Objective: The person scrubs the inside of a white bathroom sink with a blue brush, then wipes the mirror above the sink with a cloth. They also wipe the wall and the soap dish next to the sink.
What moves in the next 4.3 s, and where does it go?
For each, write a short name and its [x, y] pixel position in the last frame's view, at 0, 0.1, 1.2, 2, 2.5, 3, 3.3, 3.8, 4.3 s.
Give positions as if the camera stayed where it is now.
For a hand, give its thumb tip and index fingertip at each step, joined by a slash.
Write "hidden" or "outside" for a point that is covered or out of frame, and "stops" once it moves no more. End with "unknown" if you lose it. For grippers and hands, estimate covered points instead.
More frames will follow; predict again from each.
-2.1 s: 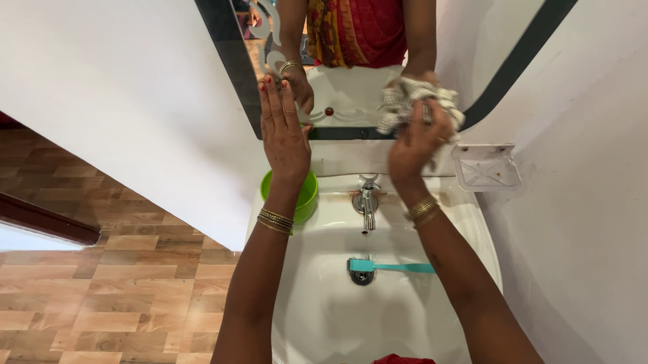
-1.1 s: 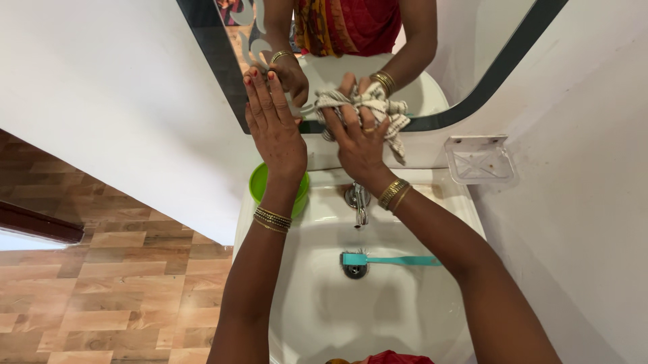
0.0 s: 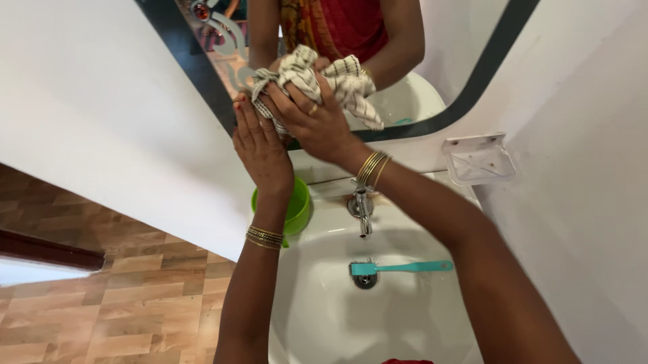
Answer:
white striped cloth: [312, 86] [318, 78] outside [404, 54] [396, 85] [379, 229] [377, 239] [450, 211] [481, 148]
left hand: [275, 129]/[260, 99] [277, 130]/[259, 99] [319, 122]/[263, 94] [312, 130]/[272, 96] [332, 151]/[286, 123] [383, 249]/[371, 213] [380, 255]/[379, 242] [382, 267]/[385, 259] [378, 271]/[385, 268]
right hand: [290, 114]/[270, 93] [294, 101]/[272, 81] outside unknown

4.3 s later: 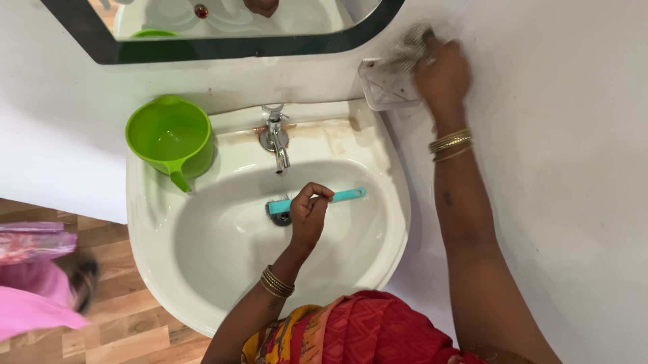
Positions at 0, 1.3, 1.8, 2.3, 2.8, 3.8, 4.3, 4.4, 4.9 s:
white striped cloth: [413, 49] [391, 66] [382, 87] [379, 85] [365, 82] [419, 85] [374, 80] [375, 80] [413, 91]
right hand: [409, 71]/[409, 49] [401, 80]/[409, 70] [400, 77]/[404, 76] [386, 87]/[383, 84] [376, 85]/[369, 83] [382, 87]/[386, 83] [380, 76]/[373, 78] [381, 82]/[368, 80] [374, 92]/[365, 92]

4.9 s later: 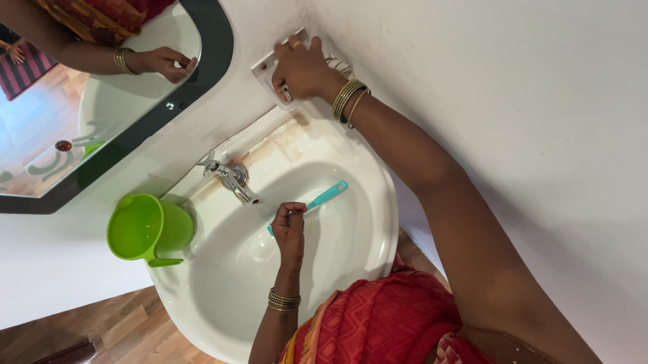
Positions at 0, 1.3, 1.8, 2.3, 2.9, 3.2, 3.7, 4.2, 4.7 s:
white striped cloth: [329, 69] [316, 146] [308, 161] [310, 82] [288, 78] [294, 87] [298, 78] [301, 84] [289, 93]
left hand: [300, 210]/[304, 207] [307, 167]/[299, 149] [292, 183]/[299, 175] [164, 332]/[152, 337] [314, 184]/[302, 168] [291, 110]/[273, 94] stops
right hand: [294, 92]/[285, 97] [325, 145]/[301, 144] [323, 159]/[299, 159] [320, 87]/[304, 72] [299, 89]/[288, 82] [301, 83]/[296, 82] [300, 77]/[297, 70] [298, 86]/[296, 81] [293, 104]/[290, 91]

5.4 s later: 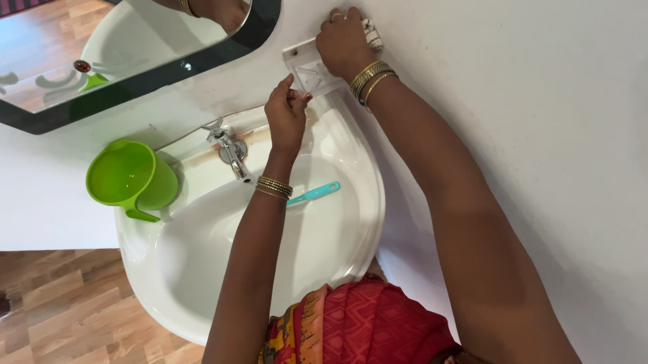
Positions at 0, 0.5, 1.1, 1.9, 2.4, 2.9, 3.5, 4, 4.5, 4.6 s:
white striped cloth: [370, 35] [369, 52] [319, 75] [374, 66] [369, 59] [344, 58] [324, 57] [299, 181] [313, 196] [306, 216]
left hand: [302, 98]/[293, 76] [305, 99]/[296, 79] [311, 100]/[295, 80] [320, 106]/[300, 75] [322, 101]/[303, 74] [319, 102]/[296, 76] [304, 104]/[283, 81] [289, 151]/[300, 141] [322, 181]/[318, 156] [329, 178]/[329, 160]
right hand: [328, 49]/[332, 46] [331, 56]/[331, 55] [322, 79]/[314, 78] [339, 75]/[346, 69] [329, 74]/[338, 67] [310, 89]/[319, 81] [315, 48]/[328, 54] [290, 179]/[282, 153] [344, 140]/[335, 130] [349, 134]/[343, 125]

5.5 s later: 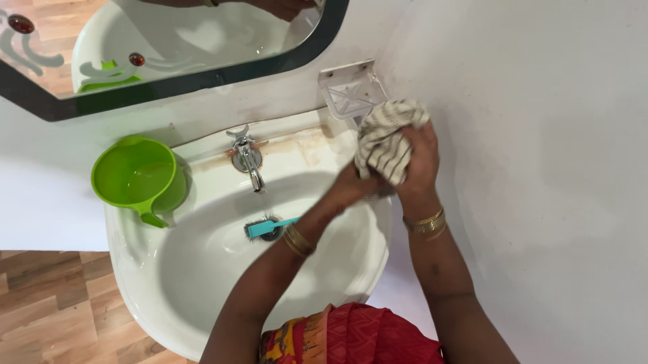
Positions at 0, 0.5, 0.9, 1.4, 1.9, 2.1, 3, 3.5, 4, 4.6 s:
white striped cloth: [389, 140] [327, 175] [374, 59] [341, 83] [356, 84] [356, 84] [285, 231] [279, 206] [247, 144] [236, 149]
blue scrub brush: [289, 222] [289, 222] [289, 222] [289, 222] [303, 225] [304, 231] [284, 250] stops
left hand: [382, 177]/[381, 151] [331, 191]/[317, 159] [328, 204]/[323, 179] [271, 212]/[271, 201] [250, 208]/[250, 201] [250, 206]/[250, 200] [268, 212]/[265, 187] [234, 203]/[228, 196] [241, 149]/[233, 124] [239, 146]/[220, 132]
right hand: [409, 126]/[405, 106] [342, 178]/[338, 159] [377, 78]/[385, 53] [338, 96]/[338, 88] [310, 228]/[301, 219] [319, 231]/[310, 221] [307, 190]/[314, 188] [316, 158]/[313, 153] [245, 146]/[233, 121] [241, 145]/[239, 127]

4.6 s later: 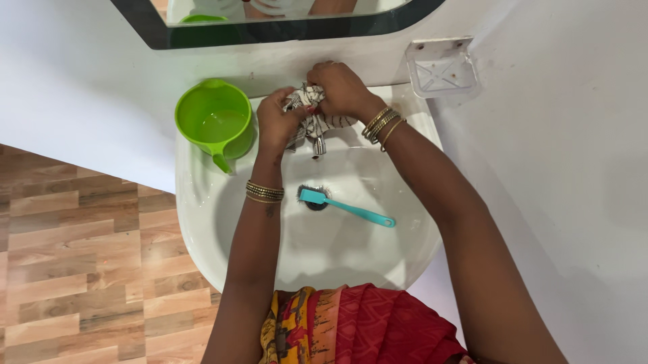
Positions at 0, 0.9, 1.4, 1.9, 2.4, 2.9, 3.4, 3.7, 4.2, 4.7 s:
white striped cloth: [310, 108] [310, 123] [323, 161] [403, 89] [378, 93] [329, 97] [342, 82] [319, 87] [346, 74] [327, 94]
left hand: [311, 106]/[295, 89] [299, 133]/[293, 120] [297, 143]/[301, 139] [325, 109]/[320, 92] [311, 107]/[319, 93] [314, 104]/[306, 89] stops
right hand: [314, 106]/[316, 87] [335, 120]/[326, 106] [352, 165]/[341, 154] [450, 90]/[450, 66] [391, 78]/[400, 64] [320, 99]/[327, 94] [327, 91]/[331, 76] [322, 96]/[318, 90] [346, 99]/[334, 75] [337, 105]/[321, 77]

